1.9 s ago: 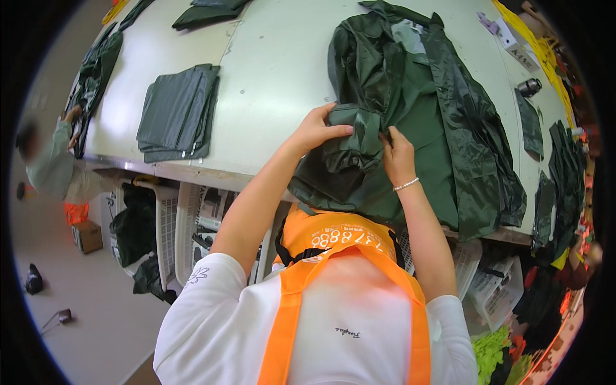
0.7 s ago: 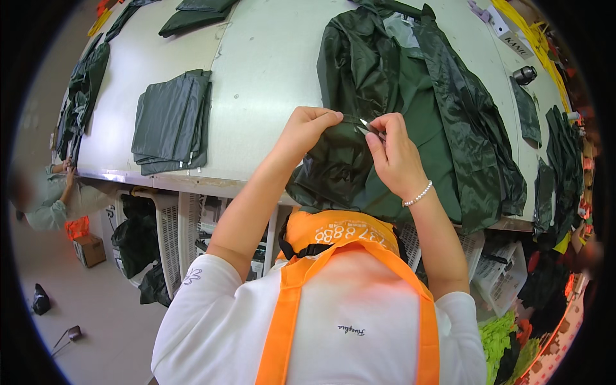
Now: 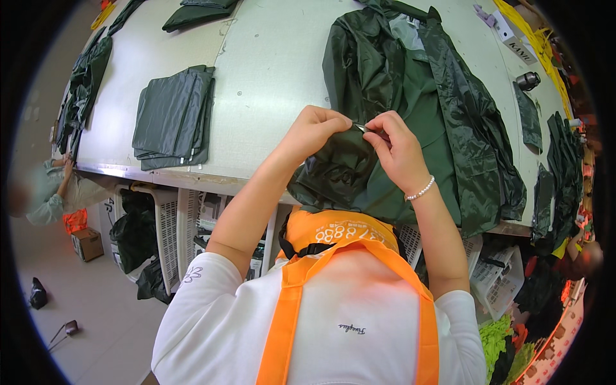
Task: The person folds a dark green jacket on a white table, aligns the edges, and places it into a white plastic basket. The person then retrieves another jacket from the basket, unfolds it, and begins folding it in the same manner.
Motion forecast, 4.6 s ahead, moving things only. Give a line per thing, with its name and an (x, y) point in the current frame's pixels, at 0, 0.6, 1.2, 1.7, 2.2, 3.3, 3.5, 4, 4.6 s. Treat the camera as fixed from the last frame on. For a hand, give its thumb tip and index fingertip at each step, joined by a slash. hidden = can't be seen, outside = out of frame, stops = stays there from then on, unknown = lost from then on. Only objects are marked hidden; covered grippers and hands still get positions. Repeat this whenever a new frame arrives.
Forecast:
dark green jacket: (414, 117) (414, 117) (428, 119) (418, 117) (416, 126) (402, 132) (403, 128) (403, 127) (391, 136)
small thread snips: (366, 130) (399, 126) hidden hidden (442, 164) (359, 134) (350, 138) (346, 140) (359, 155)
left hand: (344, 123)/(350, 126) (345, 145)/(342, 141) (335, 114)/(341, 121) (307, 100)/(303, 99) (337, 152)/(327, 155) (310, 161)/(316, 143) (313, 158)/(317, 142) (322, 158)/(323, 145) (287, 186)/(287, 181)
right hand: (367, 135)/(374, 129) (381, 124)/(380, 127) (365, 157)/(366, 131) (329, 171)/(341, 170) (421, 154)/(429, 163) (356, 149)/(363, 134) (349, 148)/(354, 139) (345, 149)/(349, 138) (338, 160)/(349, 149)

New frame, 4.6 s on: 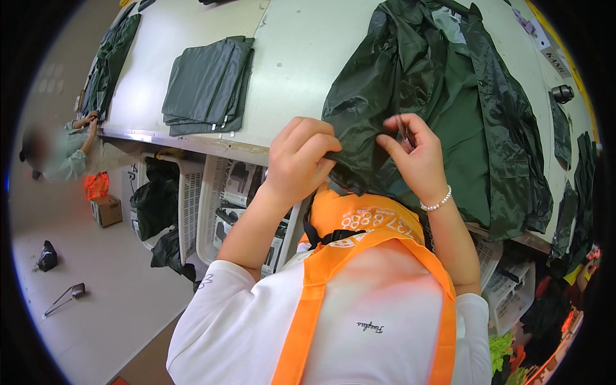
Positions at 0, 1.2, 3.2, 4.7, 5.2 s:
dark green jacket: (438, 116) (457, 124) (466, 143) (456, 131) (451, 134)
small thread snips: (403, 132) (421, 151) hidden (554, 189) (554, 189)
left hand: (327, 154)/(329, 147) (278, 123)/(272, 116) (446, 193)/(454, 187) (456, 192)/(454, 198) (462, 194)/(457, 198)
right hand: (381, 134)/(393, 125) (428, 156)/(434, 144) (502, 192)/(499, 196) (467, 195)/(470, 192) (462, 222)/(464, 225)

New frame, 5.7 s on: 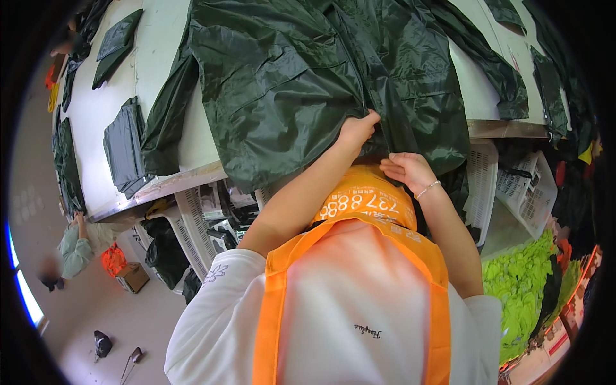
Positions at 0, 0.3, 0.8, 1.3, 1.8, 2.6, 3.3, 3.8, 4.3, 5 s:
dark green jacket: (337, 67) (336, 69) (328, 71) (323, 73) (326, 74) (317, 58) (298, 75) (302, 53) (292, 45) (296, 54)
left hand: (378, 117)/(375, 119) (356, 109)/(366, 117) (348, 121)/(353, 123) (353, 133)/(348, 139) (351, 132)/(347, 141) (356, 164)/(346, 154) (354, 216)/(340, 222) (275, 10)/(262, 19) (280, 5)/(280, 12) (302, 63)/(285, 74)
right hand: (391, 155)/(388, 157) (390, 151)/(387, 154) (375, 129)/(374, 134) (360, 138)/(358, 143) (361, 138)/(361, 142) (359, 140)/(356, 134) outside (288, 2)/(290, 1) (288, 8)/(289, 8) (313, 62)/(322, 63)

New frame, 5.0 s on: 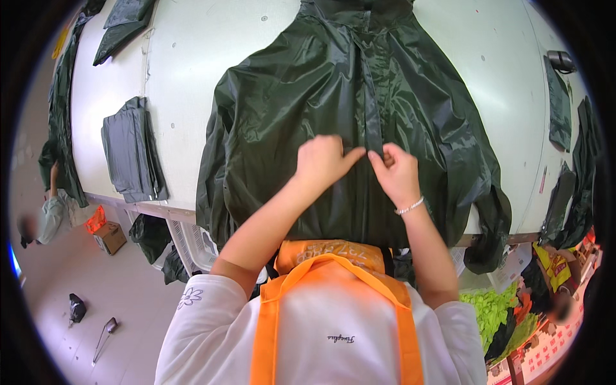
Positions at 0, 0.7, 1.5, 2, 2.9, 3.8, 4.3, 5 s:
dark green jacket: (356, 130) (358, 144) (366, 138) (370, 139) (394, 115) (409, 139) (423, 138) (410, 151)
left hand: (360, 146)/(337, 149) (347, 155)/(350, 162) (294, 93)/(284, 66) (384, 151)/(366, 152) (381, 134)/(380, 103) (362, 214)/(364, 218) (363, 209)/(372, 204) (369, 204)/(380, 207)
right hand: (372, 152)/(380, 155) (356, 172)/(362, 168) (451, 123)/(470, 111) (388, 166)/(391, 161) (397, 128)/(412, 121) (402, 233)/(404, 224) (381, 231)/(380, 227) (380, 228)/(380, 223)

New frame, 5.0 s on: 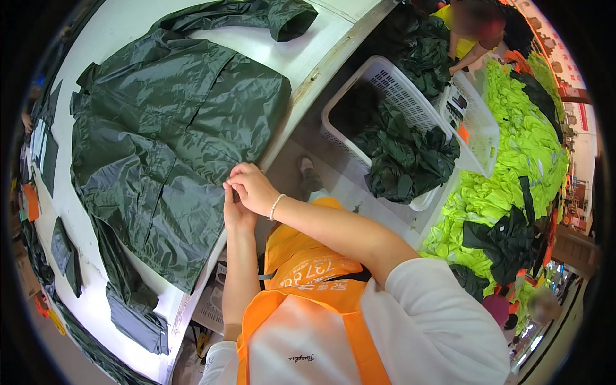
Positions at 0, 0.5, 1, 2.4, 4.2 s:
dark green jacket: (173, 140) (188, 154) (183, 162) (303, 162) (204, 162)
left hand: (222, 185)/(237, 176) (251, 228)/(253, 226) (211, 167)/(215, 170) outside/(263, 382) (105, 272)/(98, 281)
right hand: (235, 186)/(230, 184) (260, 175)/(258, 176) (267, 49)/(264, 44) (354, 77)/(349, 72) (190, 60)/(176, 51)

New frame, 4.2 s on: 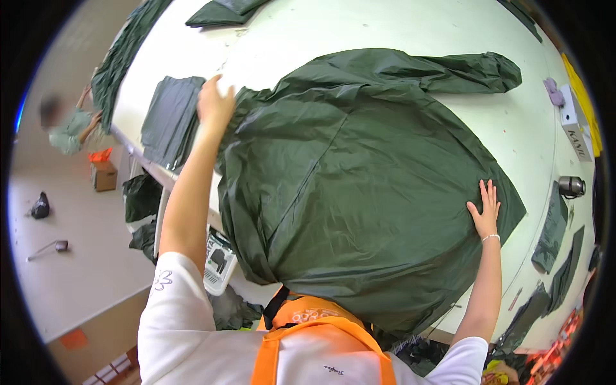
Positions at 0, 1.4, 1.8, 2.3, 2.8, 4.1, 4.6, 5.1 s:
dark green jacket: (361, 188) (367, 177) (376, 199) (366, 203) stops
small thread snips: (515, 298) (515, 298) (515, 298) (519, 293) (508, 226) (366, 102) (332, 116) (332, 111)
left hand: (226, 96)/(211, 83) (271, 222)/(253, 191) (228, 231)/(222, 209) (336, 279)/(338, 255) (334, 177)/(328, 155) (316, 87)/(320, 93) (320, 85)/(324, 91) (309, 81)/(314, 87)
right hand: (470, 204)/(482, 185) (425, 282)/(450, 272) (426, 276)/(450, 267) (514, 292)/(518, 290) (509, 223)/(504, 220) (364, 115)/(375, 114) (335, 129)/(340, 122) (335, 123)/(339, 116)

